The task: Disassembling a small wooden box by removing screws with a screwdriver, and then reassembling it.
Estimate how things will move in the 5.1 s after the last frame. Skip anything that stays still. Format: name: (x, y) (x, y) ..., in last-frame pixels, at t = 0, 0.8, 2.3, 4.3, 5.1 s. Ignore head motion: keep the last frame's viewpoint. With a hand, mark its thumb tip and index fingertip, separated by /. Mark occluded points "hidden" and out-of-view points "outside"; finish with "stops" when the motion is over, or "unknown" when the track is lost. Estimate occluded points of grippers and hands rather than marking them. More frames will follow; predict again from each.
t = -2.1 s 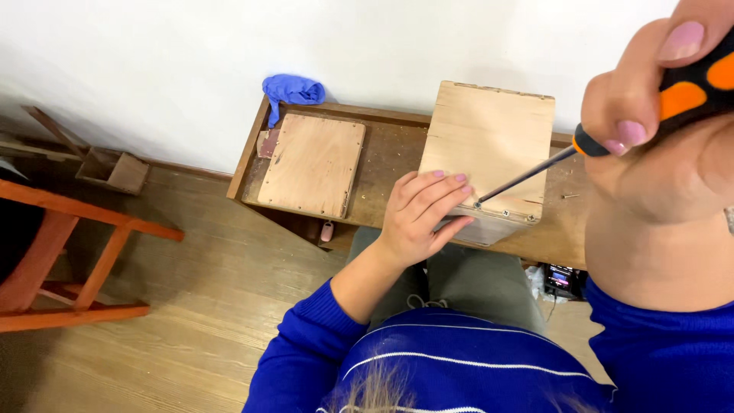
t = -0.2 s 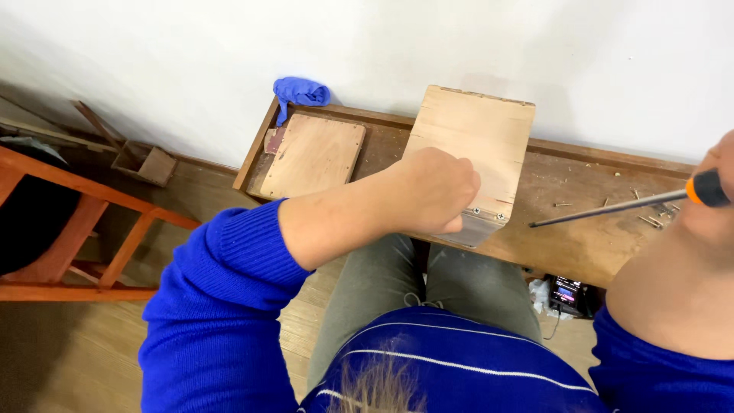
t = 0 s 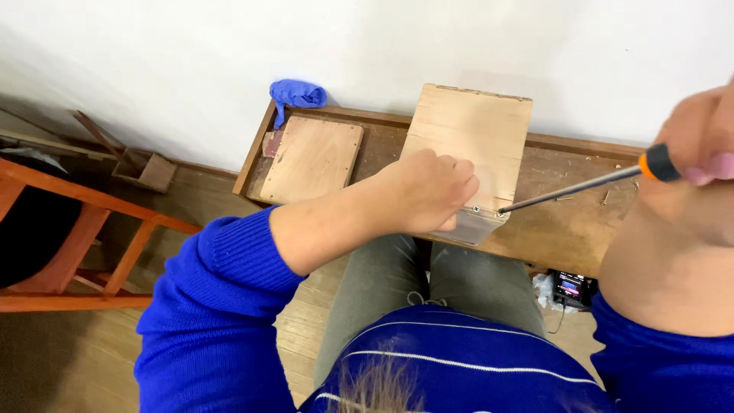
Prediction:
black and orange screwdriver: hidden (651, 152) (618, 101) (564, 72) (528, 114)
left hand: (451, 210)/(443, 196) (457, 194)/(461, 197) (597, 252)/(598, 248) unknown

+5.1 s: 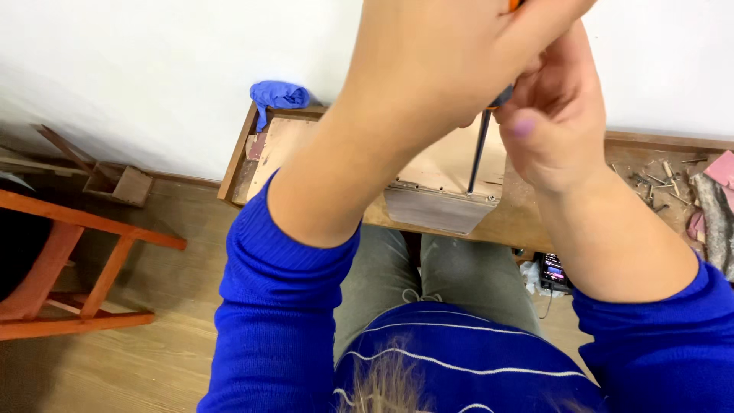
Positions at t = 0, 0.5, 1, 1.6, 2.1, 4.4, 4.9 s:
black and orange screwdriver: (499, 98) (541, 28) (480, 58) (463, 54) (471, 61) (541, 85) (570, 46)
right hand: (504, 101)/(524, 16) (523, 104)/(507, 45) (504, 136)/(505, 145) (491, 190)/(481, 197) (477, 188)/(468, 192) (563, 89)/(566, 20) (592, 83)/(549, 36)

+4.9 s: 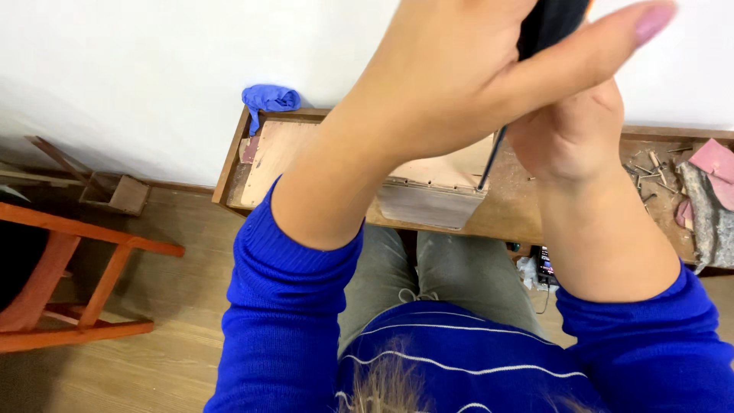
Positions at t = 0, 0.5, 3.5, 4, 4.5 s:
black and orange screwdriver: (541, 40) (529, 89) (506, 77) (520, 42) (467, 59)
left hand: (616, 18)/(562, 40) (588, 16)/(547, 49) (592, 11)/(523, 49) (627, 43)/(581, 28) outside
right hand: (567, 76)/(526, 33) (566, 65)/(511, 80) (533, 115)/(522, 50) (524, 105)/(509, 92) (469, 193)/(492, 190)

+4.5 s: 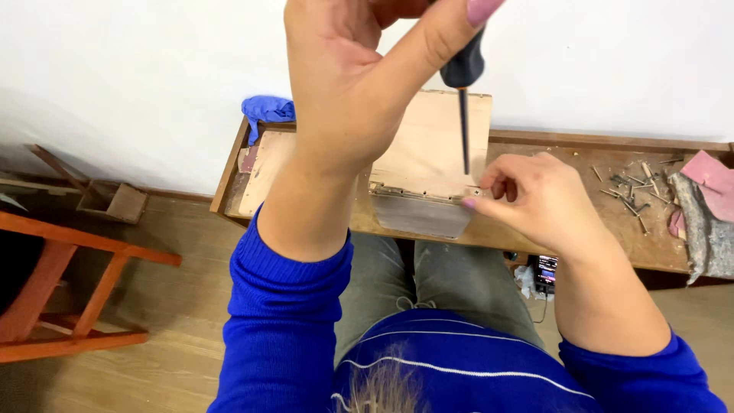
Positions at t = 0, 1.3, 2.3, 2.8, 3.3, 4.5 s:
black and orange screwdriver: (462, 65) (211, 171) (460, 161) (632, 155) (632, 127) (473, 34)
square plywood panel: (436, 142) (279, 145) (288, 179) stops
three-sided wooden box body: (420, 216) (420, 216) (420, 216) (429, 156) (438, 152) (420, 159)
left hand: outside (236, 139)/(230, 143) (533, 194)/(480, 175) (445, 201)/(409, 187) (356, 142)/(376, 146) (359, 143)/(367, 122)
right hand: (467, 199)/(490, 195) (588, 189)/(588, 183) (494, 192)/(505, 134) (659, 144)/(635, 124) (733, 84)/(718, 101) outside

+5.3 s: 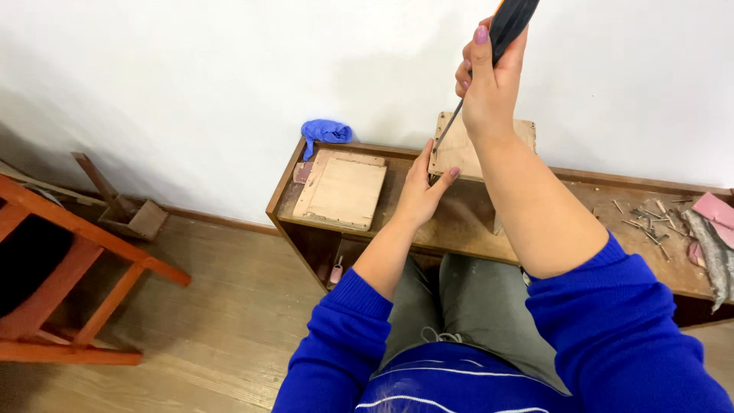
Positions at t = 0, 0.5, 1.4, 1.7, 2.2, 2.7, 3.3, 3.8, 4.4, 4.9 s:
black and orange screwdriver: (495, 46) (463, 26) (464, 21) (464, 3) (460, 25) (451, 31) (449, 19) (441, 19) (444, 22) (448, 23)
left hand: (455, 167)/(430, 139) (455, 164)/(431, 136) outside outside outside outside outside outside outside outside
right hand: (482, 26)/(483, 29) (430, 31)/(451, 42) (468, 2)/(438, 10) (440, 37)/(464, 18) (464, 23)/(441, 14) (452, 30)/(438, 22) (440, 35)/(444, 25) (428, 45)/(446, 31) (427, 47)/(439, 36) (439, 52)/(451, 38)

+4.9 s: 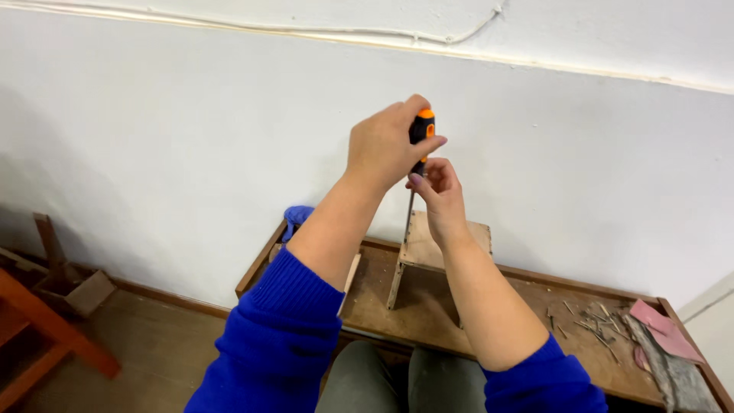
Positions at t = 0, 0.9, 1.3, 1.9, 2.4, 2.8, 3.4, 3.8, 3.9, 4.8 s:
black and orange screwdriver: (419, 155) (417, 160) (418, 158) (420, 154) (421, 148) (422, 151) (399, 147) (422, 159) (447, 170) (527, 179)
small metal screw: hidden (407, 242) (407, 242) (407, 242) (407, 242) (407, 242) (404, 239) (498, 228) (527, 265) hidden
left hand: (439, 142)/(428, 113) (430, 140)/(437, 103) (427, 136)/(438, 96) (443, 144)/(433, 107) (429, 145)/(432, 90) (429, 147)/(435, 111) (423, 133)/(393, 129) (447, 145)/(414, 136) (471, 160)/(440, 150) (557, 179)/(533, 152)
right hand: (411, 174)/(421, 164) (422, 175)/(411, 166) (426, 170)/(408, 169) (408, 179)/(419, 166) (421, 171)/(413, 165) (416, 175)/(408, 169) (397, 243)/(411, 249) (498, 230)/(502, 224) (525, 266)/(531, 263) (493, 234)/(496, 242)

